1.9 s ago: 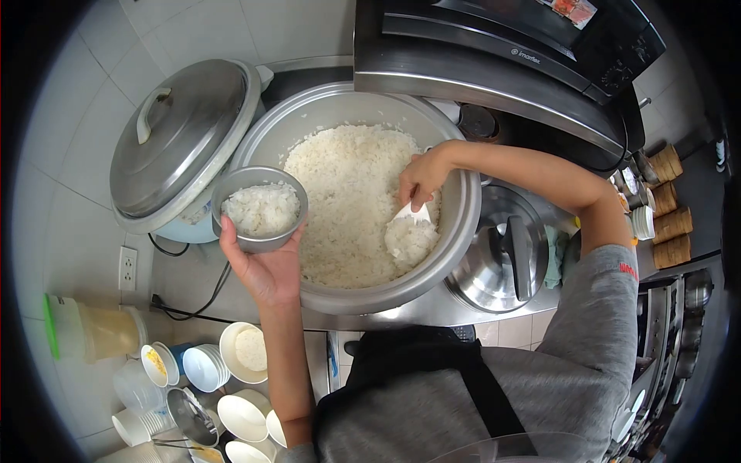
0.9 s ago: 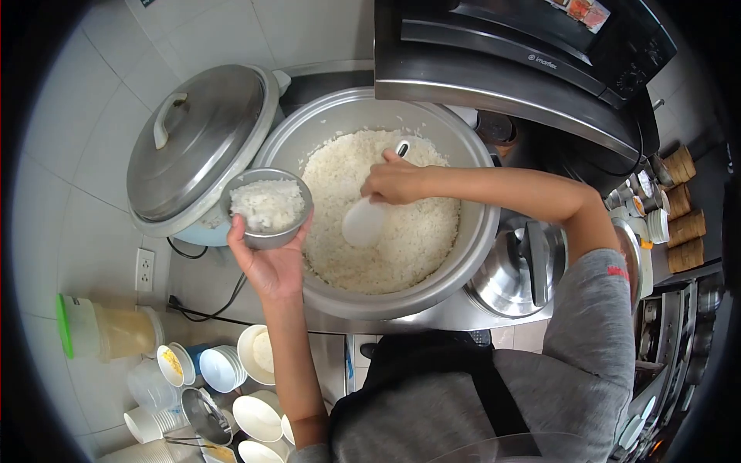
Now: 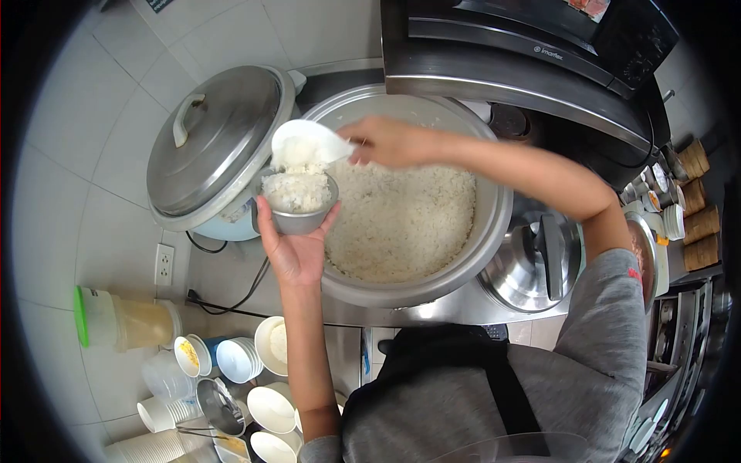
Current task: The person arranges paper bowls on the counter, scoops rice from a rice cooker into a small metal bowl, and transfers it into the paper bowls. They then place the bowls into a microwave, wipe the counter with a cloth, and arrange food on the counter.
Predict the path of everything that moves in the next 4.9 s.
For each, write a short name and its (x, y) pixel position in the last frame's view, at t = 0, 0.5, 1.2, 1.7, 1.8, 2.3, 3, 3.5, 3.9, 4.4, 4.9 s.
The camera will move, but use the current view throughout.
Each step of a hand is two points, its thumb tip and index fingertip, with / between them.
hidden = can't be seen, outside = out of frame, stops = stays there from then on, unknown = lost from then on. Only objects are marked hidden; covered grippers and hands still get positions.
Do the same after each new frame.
small metal bowl: (298, 200) (283, 194) (281, 192) (282, 192) (283, 192) (286, 192) (303, 205) (294, 198) (287, 196) (282, 192) (281, 192)
white rice paddle: (313, 144) (339, 161) (359, 232) (408, 229) (417, 227) (418, 210) (297, 175) (325, 177) (350, 150) (416, 225) (437, 218)
left hand: (255, 200)/(283, 175) (242, 199)/(269, 175) stops
right hand: (351, 158)/(340, 151) (364, 151)/(348, 146) (361, 217)/(363, 215) (411, 217)/(408, 212) (423, 216)/(419, 211) (433, 202)/(439, 202) (379, 184)/(328, 161) (366, 195)/(333, 165) (387, 159)/(370, 150) (419, 214)/(418, 210) (441, 206)/(443, 207)

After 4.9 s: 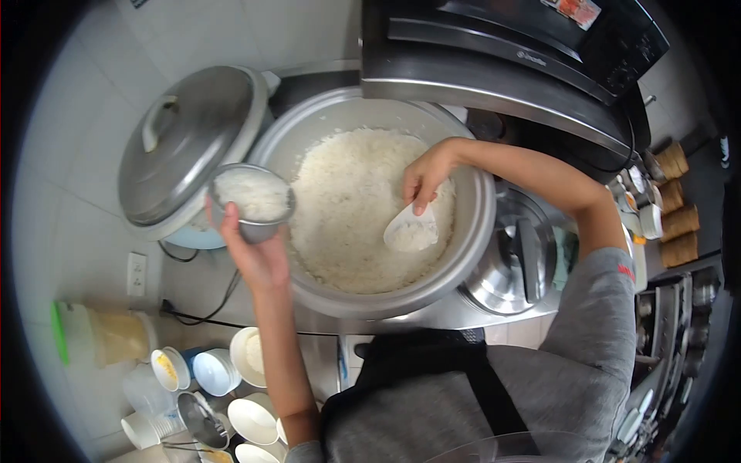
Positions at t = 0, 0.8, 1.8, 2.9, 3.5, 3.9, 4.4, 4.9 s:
small metal bowl: (251, 201) (262, 211) (284, 217) outside (294, 415) outside (295, 462) (206, 452)
white rice paddle: (412, 226) (276, 181) (290, 203) (251, 404) (280, 389) (302, 429) outside (206, 415)
wide white paper bowl: (290, 438) (290, 438) (290, 438) (290, 438) (290, 438) (298, 410) (305, 418) (305, 418)
left hand: (222, 209)/(228, 188) (248, 215)/(217, 194) (241, 206)/(268, 179) outside (314, 423)/(300, 430) outside outside outside/(199, 454)
right hand: (417, 213)/(418, 214) (319, 199)/(291, 169) (338, 212)/(305, 205) (291, 440)/(258, 416) (304, 433)/(292, 424) (319, 425)/(314, 420) outside (197, 416)/(193, 407)

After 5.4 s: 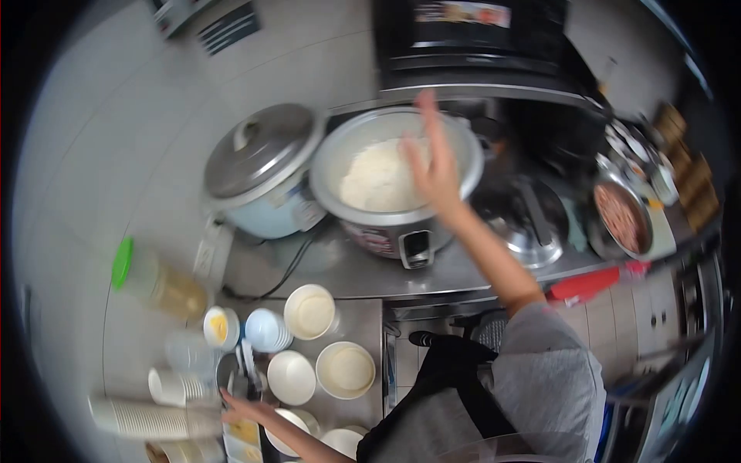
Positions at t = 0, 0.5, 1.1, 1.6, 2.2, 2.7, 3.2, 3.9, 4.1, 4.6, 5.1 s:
small paper bowl with rice: (310, 313) (310, 313) (310, 313) (310, 313) (411, 305) (520, 31) (469, 18) hidden hidden hidden hidden
wide white paper bowl: (345, 370) (345, 370) (345, 370) (345, 370) (413, 383) (502, 64) (434, 21) hidden hidden hidden hidden
black microwave door: (457, 32) (457, 32) (370, 66) (377, 75) (377, 75) (377, 75) (362, 61) (465, 22) (465, 22) (465, 22) hidden
left hand: (220, 388)/(220, 407) (244, 417)/(225, 432) (350, 393)/(327, 378) (351, 423)/(327, 412) (330, 407)/(307, 389) (383, 271)/(350, 215) (437, 176)/(374, 122) (436, 248)/(405, 200) (423, 273)/(392, 230) (406, 331)/(373, 305) outside
right hand: (399, 149)/(427, 106) (533, 51)/(570, 66) (389, 191)/(390, 153) (372, 356)/(337, 350) (454, 355)/(445, 351) (546, 61)/(545, 54) (459, 18)/(457, 12) (537, 50)/(540, 30) (532, 48)/(533, 28) (549, 46)/(552, 53) (439, 146)/(431, 125)

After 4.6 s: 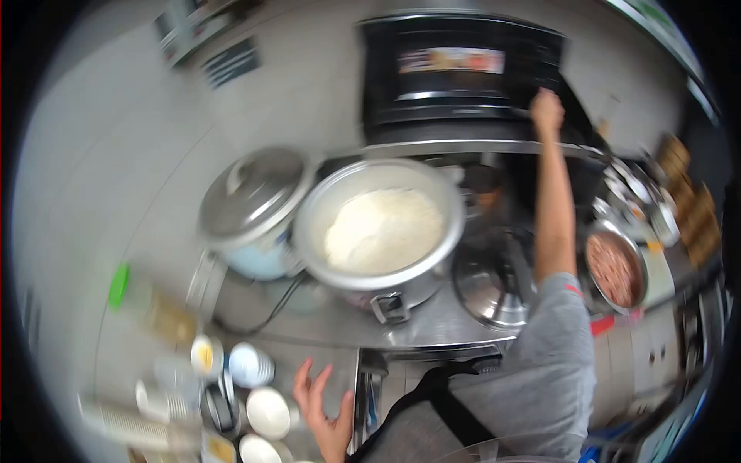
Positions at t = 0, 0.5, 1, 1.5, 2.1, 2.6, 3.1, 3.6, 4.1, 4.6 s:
left hand: (357, 393)/(327, 369) outside unknown
right hand: (543, 89)/(547, 96) (379, 241)/(374, 216) unknown

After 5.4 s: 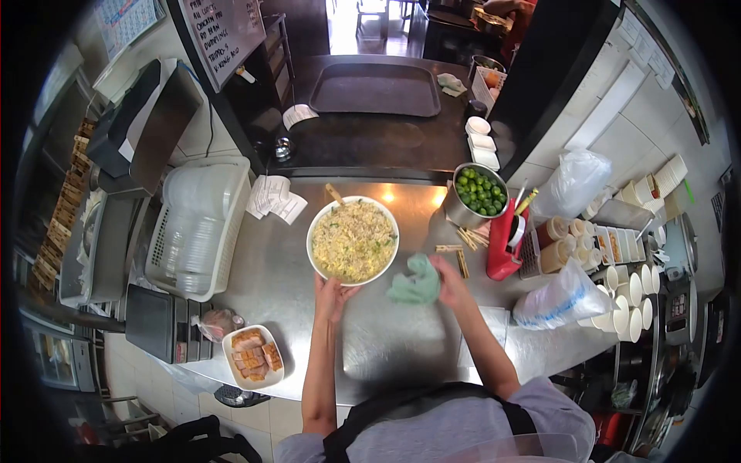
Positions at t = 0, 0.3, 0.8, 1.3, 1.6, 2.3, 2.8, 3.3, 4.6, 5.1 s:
green cloth: (415, 281) (411, 308) (422, 285) (399, 279) (394, 303) (359, 292) (371, 291) (378, 286) (402, 282) (402, 282)
round white bowl of fried rice: (353, 241) (348, 159) (345, 141) stops
square white dish of sliced pork: (254, 357) (254, 357) (254, 357) (254, 357) (253, 358) (348, 337) (349, 331) (349, 331) (569, 333) (577, 335)
left hand: (338, 272)/(329, 257) (336, 184)/(331, 173) (371, 177)/(341, 173) (316, 363)/(312, 361) (275, 381)/(257, 381) (318, 354)/(314, 329) (321, 350)/(317, 324) (325, 354)/(319, 331) (550, 338)/(547, 320) (559, 353)/(557, 346)
right hand: (431, 261)/(424, 259) (423, 309)/(418, 300) (441, 261)/(426, 253) (403, 257)/(398, 252) (393, 285)/(388, 281) (324, 302)/(318, 293) (361, 301)/(353, 293) (371, 295)/(362, 281) (577, 358)/(580, 355) (567, 357)/(574, 354)

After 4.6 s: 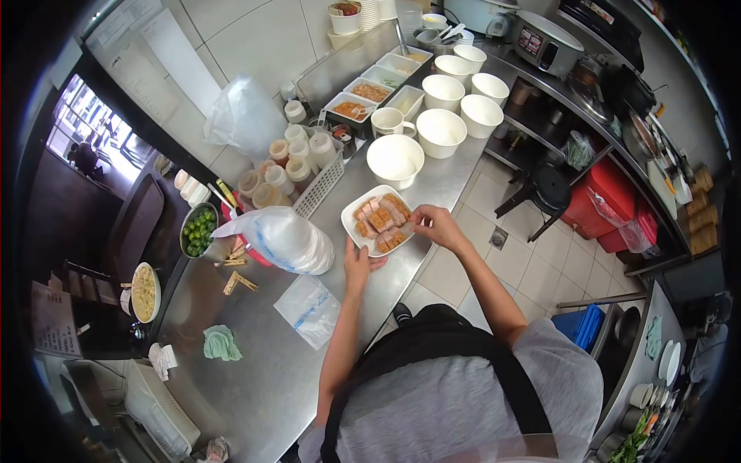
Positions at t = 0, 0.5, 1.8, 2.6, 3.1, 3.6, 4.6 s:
left hand: (366, 245)/(353, 232) (382, 251)/(371, 250) (377, 234)/(362, 220) (388, 234)/(371, 213) (391, 231)/(372, 210) (360, 246)/(355, 230) (368, 229)/(365, 222)
right hand: (413, 229)/(416, 222) (404, 239)/(406, 230) (395, 224)/(382, 202) (398, 229)/(380, 206) (398, 227)/(378, 207) (388, 236)/(373, 216) (384, 237)/(380, 226)

